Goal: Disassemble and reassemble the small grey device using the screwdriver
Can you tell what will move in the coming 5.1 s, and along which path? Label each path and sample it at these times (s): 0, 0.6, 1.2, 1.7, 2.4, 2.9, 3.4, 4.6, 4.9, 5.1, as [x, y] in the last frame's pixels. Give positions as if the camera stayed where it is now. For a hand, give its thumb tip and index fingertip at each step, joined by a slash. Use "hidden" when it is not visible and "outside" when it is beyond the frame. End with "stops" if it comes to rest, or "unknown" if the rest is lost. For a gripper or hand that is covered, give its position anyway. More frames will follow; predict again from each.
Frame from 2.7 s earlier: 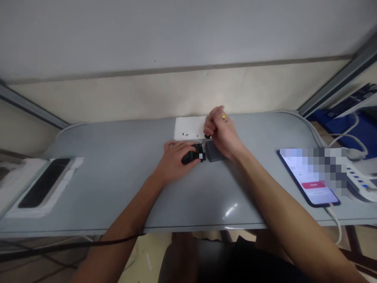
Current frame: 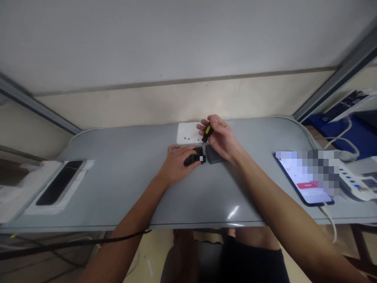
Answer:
black and yellow screwdriver: [206, 136] [207, 137] [208, 136] [219, 129] [210, 133] [209, 132] [204, 136] [203, 138] stops
left hand: [199, 161]/[197, 156] [201, 160]/[199, 157] [200, 160]/[198, 157] [199, 160]/[198, 156] [189, 149]/[190, 149] [188, 149]/[190, 149] [184, 148]/[186, 144] [183, 151]/[189, 154] stops
right hand: [210, 118]/[209, 121] [216, 111]/[210, 122] [206, 117]/[208, 127] [230, 110]/[224, 125] [221, 111]/[215, 128] [219, 111]/[213, 126] [207, 118]/[208, 131] [207, 119]/[207, 132] stops

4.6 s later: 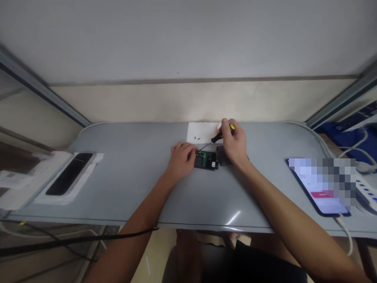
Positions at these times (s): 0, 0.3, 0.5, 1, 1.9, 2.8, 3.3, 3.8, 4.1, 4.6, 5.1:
black and yellow screwdriver: [217, 138] [216, 137] [216, 138] [207, 134] [203, 133] [202, 132] [204, 130] [204, 130] [207, 131] [207, 133] [206, 130]
right hand: [224, 119]/[221, 133] [223, 120]/[220, 133] [222, 120]/[220, 134] [206, 114]/[213, 128] [200, 108]/[204, 122] [206, 105]/[204, 119] [214, 100]/[203, 119] [208, 103]/[202, 117] [208, 107]/[203, 119] [205, 109]/[202, 118] [208, 107]/[201, 117]

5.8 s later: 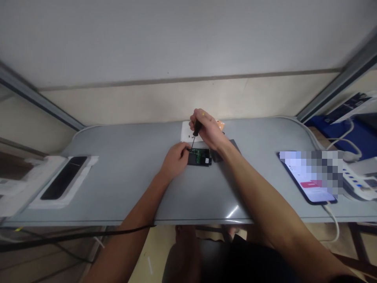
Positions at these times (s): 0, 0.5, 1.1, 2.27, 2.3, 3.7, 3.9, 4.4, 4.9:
black and yellow screwdriver: [196, 131] [195, 129] [198, 131] [196, 131] [196, 131] [200, 131] [194, 128] [247, 121] [240, 146]
grey vented device cover: [229, 150] [229, 150] [229, 150] [229, 150] [229, 150] [229, 150] [229, 150] [229, 150] [221, 150]
left hand: [185, 150]/[192, 150] [186, 150]/[192, 151] [187, 150]/[192, 150] [185, 150]/[191, 151] [185, 149]/[191, 151] [186, 153]/[191, 151] [186, 152]/[191, 151] [188, 156]/[188, 143] [190, 165]/[189, 145]
right hand: [196, 107]/[195, 119] [199, 107]/[191, 119] [195, 107]/[199, 119] [193, 112]/[199, 119] [193, 111]/[200, 119] [192, 111]/[201, 118] [190, 115]/[192, 119] [256, 102]/[253, 108] [229, 159]/[217, 143]

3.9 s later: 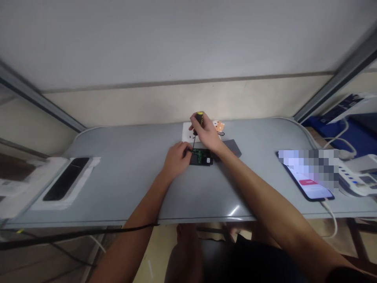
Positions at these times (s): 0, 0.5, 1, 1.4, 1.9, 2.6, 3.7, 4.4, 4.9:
black and yellow screwdriver: [196, 129] [247, 121] [240, 146] [233, 146] [223, 152] [222, 128] [221, 134] [218, 138] [218, 138]
grey vented device cover: [230, 149] [230, 149] [223, 150] [215, 153] [204, 155] [206, 153] [204, 150] [204, 145] [204, 145]
left hand: [188, 152]/[192, 151] [190, 156]/[189, 144] [191, 165]/[190, 146] [194, 167]/[194, 148] [198, 167]/[194, 143] [196, 161]/[195, 150] [191, 152]/[192, 148] stops
right hand: [192, 116]/[194, 120] [255, 103]/[252, 109] [230, 158]/[218, 144] [221, 158]/[212, 149] [211, 165]/[203, 151] [237, 112]/[224, 126] [232, 118]/[225, 131] [229, 119]/[222, 133] [228, 120]/[222, 133]

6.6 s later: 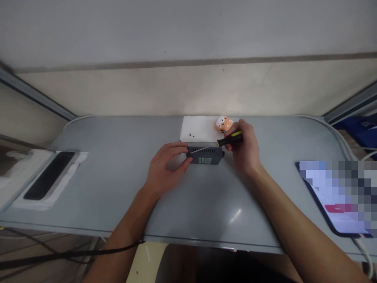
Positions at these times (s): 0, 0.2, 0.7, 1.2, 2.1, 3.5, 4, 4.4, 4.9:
black and yellow screwdriver: [222, 142] [222, 142] [225, 134] [216, 136] [251, 132] [252, 135] [250, 134] [227, 131] [215, 136]
grey device base with green circuit board: [204, 158] [205, 158] [205, 158] [203, 157] [205, 148] [209, 149] [208, 148] [209, 152] [209, 158]
grey vented device cover: [205, 150] [205, 151] [205, 150] [204, 150] [207, 142] [211, 144] [210, 142] [211, 146] [209, 151]
left hand: [189, 157]/[189, 153] [189, 156]/[191, 154] [188, 158]/[192, 156] [187, 155]/[190, 152] [201, 149]/[203, 138] [205, 147]/[217, 145] [205, 147]/[218, 146] [207, 151]/[219, 151] [186, 138]/[192, 137]
right hand: [240, 118]/[230, 135] [239, 118]/[230, 135] [242, 116]/[228, 131] [227, 123]/[217, 135] [268, 116]/[259, 127] [267, 120]/[261, 128] [266, 117]/[258, 128] [240, 120]/[230, 128] [223, 124]/[216, 134]

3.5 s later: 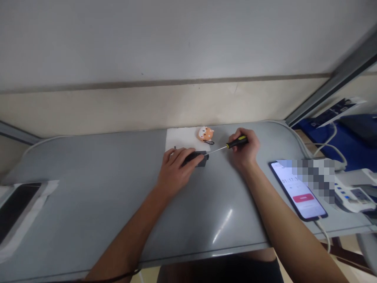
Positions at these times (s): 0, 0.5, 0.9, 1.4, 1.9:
black and yellow screwdriver: [231, 145] [229, 144] [209, 143] [199, 148] [196, 148]
grey device base with green circuit board: [195, 161] [194, 160] [195, 164] [195, 170] [195, 170]
grey vented device cover: [196, 156] [195, 154] [197, 159] [195, 163] [195, 163]
left hand: [191, 161]/[201, 157] [190, 161]/[203, 158] [193, 164]/[204, 163] [171, 154]/[178, 151] [169, 156]/[174, 147]
right hand: [241, 130]/[238, 138] [240, 128]/[235, 138] [219, 132]/[212, 139] [205, 137]/[200, 146] [202, 138]/[197, 147]

